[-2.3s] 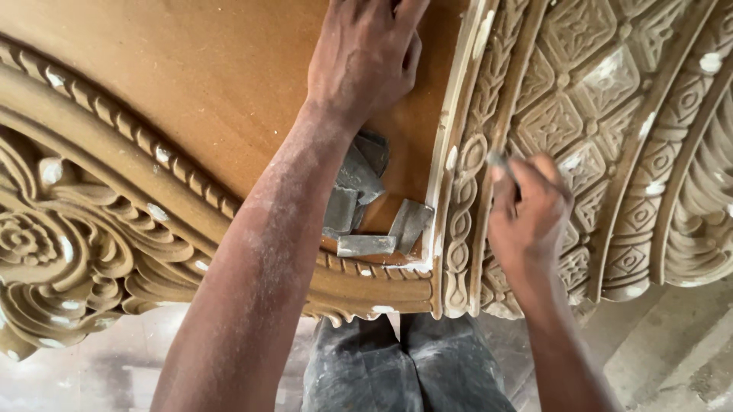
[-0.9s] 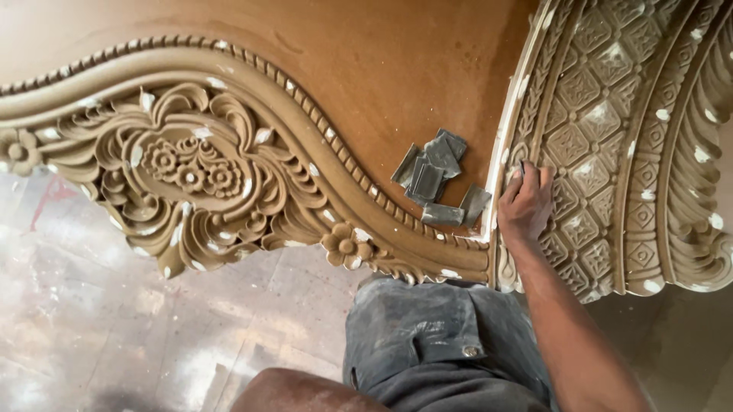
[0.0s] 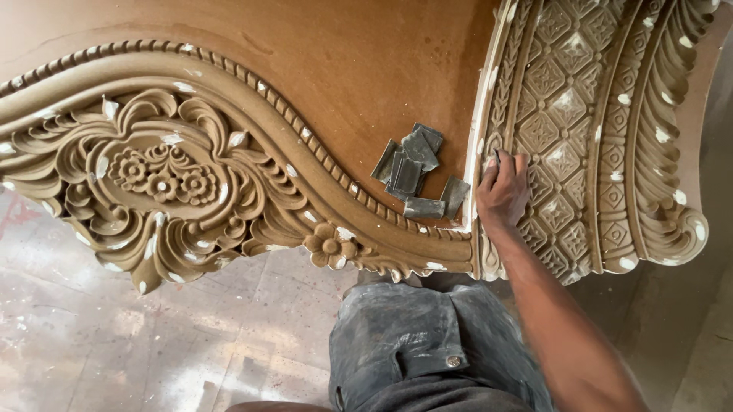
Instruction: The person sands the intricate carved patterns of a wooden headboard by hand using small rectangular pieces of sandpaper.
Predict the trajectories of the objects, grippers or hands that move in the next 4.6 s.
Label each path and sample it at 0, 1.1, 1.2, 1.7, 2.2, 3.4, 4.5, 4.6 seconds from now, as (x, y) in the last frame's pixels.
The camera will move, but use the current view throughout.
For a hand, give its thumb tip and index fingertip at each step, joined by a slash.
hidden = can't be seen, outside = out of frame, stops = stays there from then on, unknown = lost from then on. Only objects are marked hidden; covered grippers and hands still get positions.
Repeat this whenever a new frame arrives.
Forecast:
folded sandpaper piece: (496, 159) hidden hidden hidden hidden (472, 198) (480, 180) (479, 209)
bunch of gray sandpaper pieces: (404, 164) (391, 133) (389, 126) (370, 135) (366, 144) stops
left hand: (499, 288)/(525, 257) (406, 156)/(399, 102) (405, 150)/(396, 92) (380, 150)/(363, 126) (389, 94)/(377, 74) (466, 203)/(469, 181) (447, 194)/(464, 172) (446, 193)/(465, 172)
right hand: (494, 164)/(498, 155) (478, 178)/(485, 153) (476, 179)/(483, 152) (462, 182)/(465, 158) (456, 191)/(458, 167) (458, 255)/(486, 198) (477, 223)/(482, 189) (479, 251)/(480, 215)

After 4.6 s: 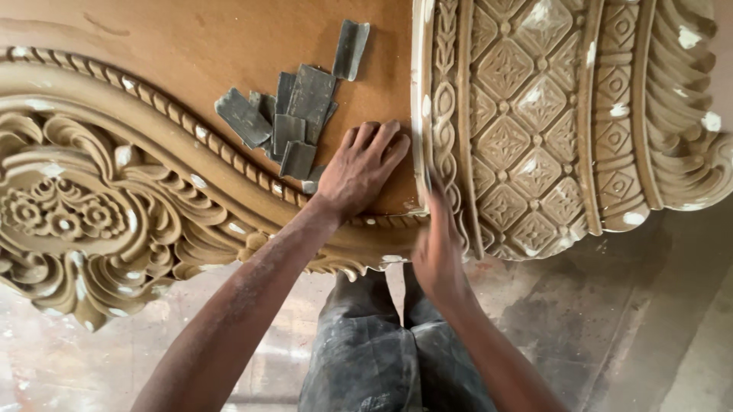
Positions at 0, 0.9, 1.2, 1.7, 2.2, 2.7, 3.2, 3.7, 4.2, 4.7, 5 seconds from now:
folded sandpaper piece: (429, 179) (419, 131) (445, 271) (418, 97) (404, 42) outside outside outside outside outside outside
creased rectangular gray sandpaper piece: (350, 49) (350, 49) (350, 49) (350, 49) outside outside stops
left hand: (383, 166)/(403, 136) (370, 157)/(397, 126) (383, 153)/(393, 122) (387, 108)/(393, 65) outside outside outside outside outside outside outside
right hand: (432, 230)/(429, 188) (419, 195)/(411, 154) (455, 315)/(445, 279) (425, 152)/(414, 106) (416, 105)/(396, 49) (397, 26)/outside outside outside outside outside outside

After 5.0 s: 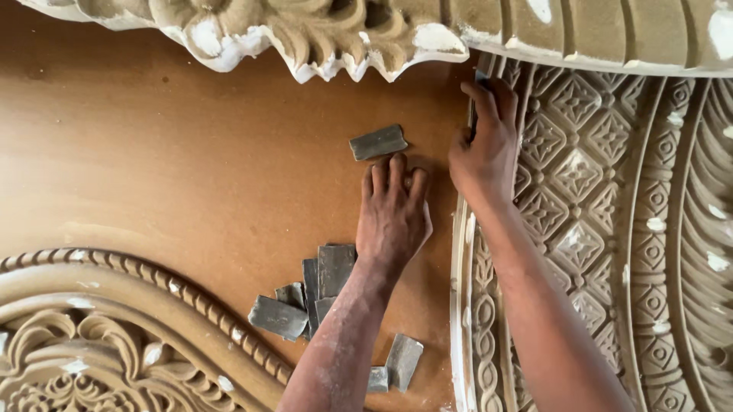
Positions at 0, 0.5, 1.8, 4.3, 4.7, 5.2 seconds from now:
folded sandpaper piece: (479, 82) (458, 183) hidden (467, 351) hidden hidden
left hand: (414, 196)/(414, 172) (426, 214)/(414, 182) (416, 178)/(404, 166) (425, 202)/(413, 193) (429, 220)/(417, 213) (428, 200)/(414, 189)
right hand: (476, 120)/(473, 78) (440, 222)/(437, 175) (451, 225)/(459, 168) outside/(467, 363) (456, 277)/(466, 229) (483, 88)/(487, 58)

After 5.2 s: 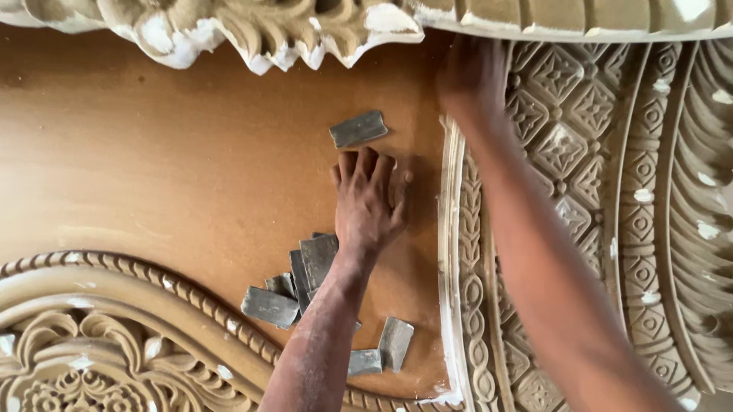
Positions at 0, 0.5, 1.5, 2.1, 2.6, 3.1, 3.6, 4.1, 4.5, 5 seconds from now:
folded sandpaper piece: hidden hidden (450, 229) (500, 283) (483, 301) (486, 313) (495, 297) (512, 368) (510, 369) (506, 351)
left hand: (405, 176)/(391, 166) (403, 175)/(389, 164) (404, 173)/(386, 169) (395, 176)/(378, 174) (392, 185)/(379, 174) (395, 188)/(387, 178) (413, 269)/(403, 247) (410, 268)/(398, 253) stops
right hand: (460, 52)/(464, 19) (472, 75)/(444, 34) (481, 215)/(441, 194) (481, 293)/(430, 287) (495, 311)/(437, 293) (479, 322)/(446, 304) (510, 333)/(452, 327) (528, 361)/(464, 351) (532, 390)/(471, 366) (532, 371)/(473, 361)

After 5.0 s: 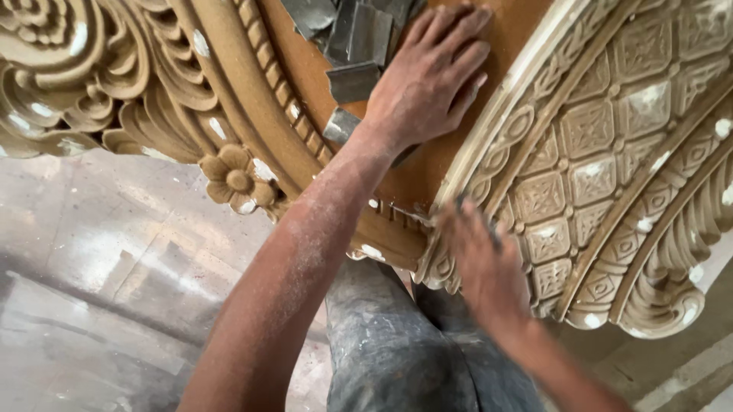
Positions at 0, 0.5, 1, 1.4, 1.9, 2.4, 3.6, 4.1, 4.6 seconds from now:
folded sandpaper piece: (479, 220) (434, 283) (431, 262) (452, 232) (455, 226) (410, 285) hidden hidden hidden
left hand: (482, 75)/(482, 45) (496, 130)/(501, 81) (420, 314)/(441, 289) (437, 291)/(455, 249) (443, 277)/(461, 239) (383, 338)/(416, 286) (654, 0)/outside outside outside
right hand: (484, 248)/(442, 210) (476, 323)/(439, 294) (525, 143)/(517, 108) (496, 127)/(496, 91) (497, 123)/(494, 85) (481, 142)/(499, 100) (721, 96)/outside (718, 97)/outside (718, 92)/outside

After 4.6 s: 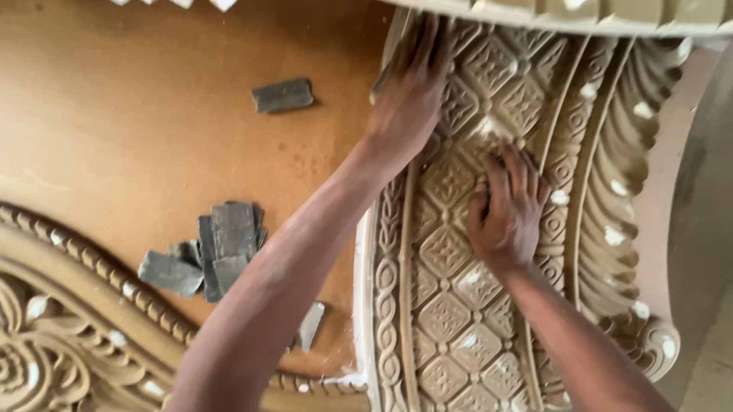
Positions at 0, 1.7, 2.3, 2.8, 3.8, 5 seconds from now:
folded sandpaper piece: hidden hidden (404, 346) (409, 253) hidden hidden
creased rectangular gray sandpaper piece: (282, 95) (282, 95) (282, 95) (300, 94) (302, 102) (302, 102)
right hand: (486, 191)/(488, 155) (486, 205)/(486, 171) (431, 274)/(420, 240) (400, 300)/(396, 251) (408, 95)/(418, 60) (396, 172)/(414, 123)

